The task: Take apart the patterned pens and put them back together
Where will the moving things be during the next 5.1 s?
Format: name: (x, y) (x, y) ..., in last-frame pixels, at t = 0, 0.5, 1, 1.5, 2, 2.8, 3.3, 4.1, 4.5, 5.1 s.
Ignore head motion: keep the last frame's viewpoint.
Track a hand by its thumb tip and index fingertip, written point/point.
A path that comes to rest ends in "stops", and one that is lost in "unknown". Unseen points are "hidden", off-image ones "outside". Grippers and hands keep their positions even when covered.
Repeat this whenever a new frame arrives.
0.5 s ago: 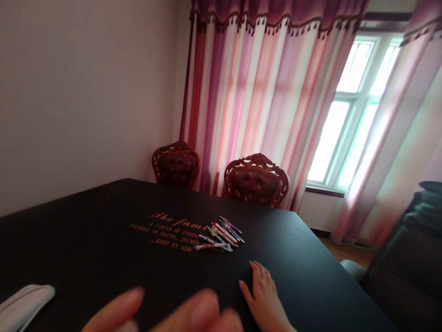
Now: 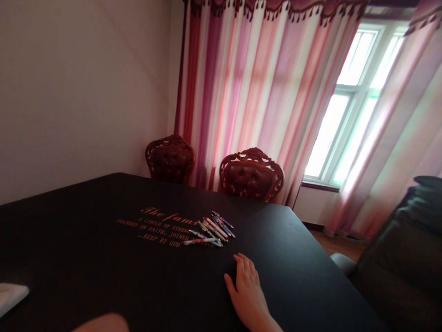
patterned pen barrel: (191, 242) (193, 242) (211, 266) (211, 266) (212, 266) (213, 265) (214, 263) (213, 268) (210, 265) (206, 266)
white pen grip section: (209, 240) (208, 240) (228, 274) (230, 272) (233, 273) (232, 270) (235, 270) (231, 272) (229, 269) (227, 269)
right hand: (230, 274)/(233, 260) (230, 274)/(233, 257) (235, 265)/(229, 265) (234, 264)/(234, 285) (238, 262)/(241, 286) (237, 259)/(240, 282) (240, 259)/(242, 282) (236, 263)/(236, 280) (235, 264)/(233, 273) (233, 266)/(234, 278)

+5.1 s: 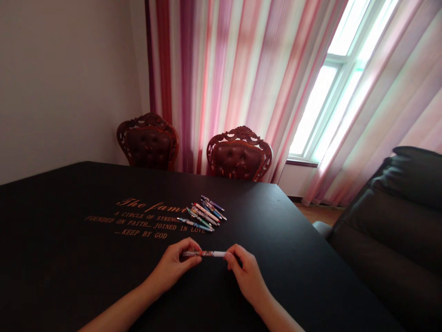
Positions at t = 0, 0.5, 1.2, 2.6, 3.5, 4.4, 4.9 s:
patterned pen barrel: (198, 254) (198, 254) (198, 254) (192, 252) (184, 261) (180, 254) (178, 256)
white pen grip section: (220, 254) (222, 254) (220, 253) (238, 250) (225, 277) (237, 276) (232, 276)
white ink refill: hidden hidden hidden (221, 256) (209, 273) (223, 269) (219, 272)
left hand: (203, 256)/(200, 255) (202, 252)/(199, 259) (202, 252)/(199, 258) (195, 254)/(194, 252) (188, 266)/(188, 261) (179, 257)/(180, 253) (183, 260)/(184, 253)
right hand: (227, 253)/(228, 265) (229, 249)/(227, 263) (227, 253)/(225, 258) (243, 248)/(240, 253) (223, 279)/(215, 276) (237, 276)/(230, 278) (232, 278)/(226, 282)

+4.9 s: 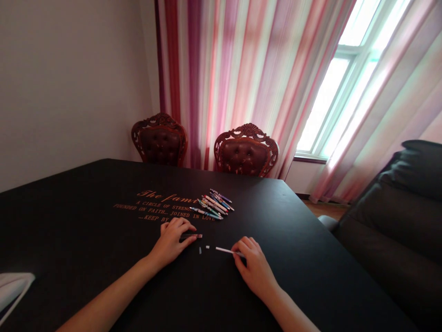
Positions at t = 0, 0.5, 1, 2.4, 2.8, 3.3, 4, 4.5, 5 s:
patterned pen barrel: (192, 236) hidden hidden (190, 236) (191, 236) (190, 227) (185, 219) (187, 220) (191, 218)
white ink refill: (227, 251) (220, 254) (215, 253) (208, 252) stops
small pen click plunger: (200, 250) (200, 250) (200, 250) (200, 250) (200, 250) (200, 250) (200, 250) (204, 236) (208, 222)
left hand: (197, 239)/(197, 233) (206, 259)/(206, 259) (205, 258)/(206, 255) (175, 219)/(178, 223) (186, 238)/(189, 236) (187, 230)/(188, 230) (185, 224)/(188, 223) (185, 225)/(188, 224) (187, 226)/(189, 227)
right hand: (239, 254)/(233, 257) (236, 254)/(236, 252) (239, 250)/(238, 253) (265, 237)/(260, 241) (261, 239)/(257, 244) (261, 239)/(257, 244) (222, 238)/(220, 240) (201, 248)/(202, 245) (208, 222)/(208, 226)

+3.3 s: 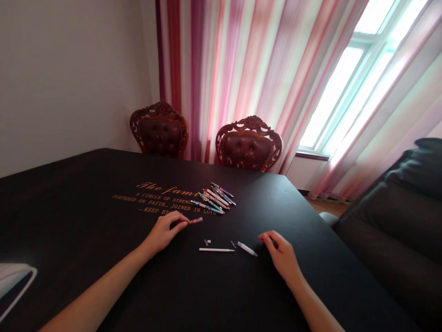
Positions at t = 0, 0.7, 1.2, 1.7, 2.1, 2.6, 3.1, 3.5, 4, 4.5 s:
patterned pen barrel: (192, 221) (188, 213) (189, 213) (193, 212) (203, 222) (205, 227) (206, 228) (200, 220) stops
small pen click plunger: (205, 243) (205, 243) (208, 230) (212, 216) (224, 210) (214, 221) hidden hidden hidden hidden
small white pen click cam: (209, 242) (209, 242) (209, 242) (209, 242) (209, 242) (209, 242) (209, 242) (209, 242) (208, 241) (216, 223)
left hand: (189, 224)/(191, 224) (187, 219)/(190, 217) (188, 219)/(190, 218) (190, 220)/(192, 221) (199, 229)/(199, 231) (200, 233)/(201, 233) (200, 233)/(201, 234) (197, 227)/(199, 228) stops
right hand: (264, 235)/(260, 239) (226, 233)/(224, 235) (204, 242)/(205, 239) (212, 217)/(211, 221) (228, 214)/(227, 210) (218, 220)/(219, 216) (218, 224)/(213, 221) (216, 228)/(213, 228) (209, 240)/(207, 242) (218, 222)/(218, 220)

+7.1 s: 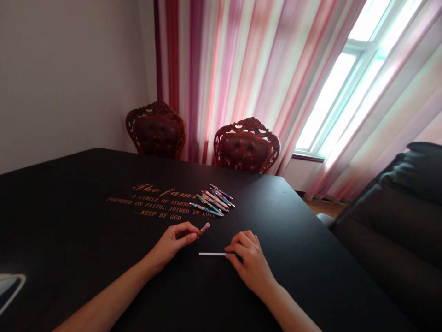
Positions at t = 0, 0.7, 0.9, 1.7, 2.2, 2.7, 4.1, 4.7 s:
patterned pen barrel: (203, 230) (207, 238) (207, 238) (210, 244) (204, 229) (206, 235) (210, 243) (211, 243)
white ink refill: (215, 255) (233, 235) (232, 235) (224, 242) (213, 221) (218, 228) (225, 241) (226, 241)
small metal pen spring: hidden (233, 249) (233, 249) (233, 249) (233, 249) (232, 246) (237, 237) (234, 239)
left hand: (199, 235)/(201, 236) (201, 242)/(203, 242) (201, 242)/(204, 243) (203, 245)/(206, 245) (199, 235)/(200, 237) (200, 239)/(202, 241) (203, 246)/(206, 247) (204, 246)/(207, 246)
right hand: (225, 254)/(225, 255) (253, 238)/(250, 239) (252, 239)/(248, 239) (242, 245)/(238, 229) (240, 244)/(238, 243) (237, 243)/(235, 245) (244, 237)/(241, 235) (239, 241)/(236, 240)

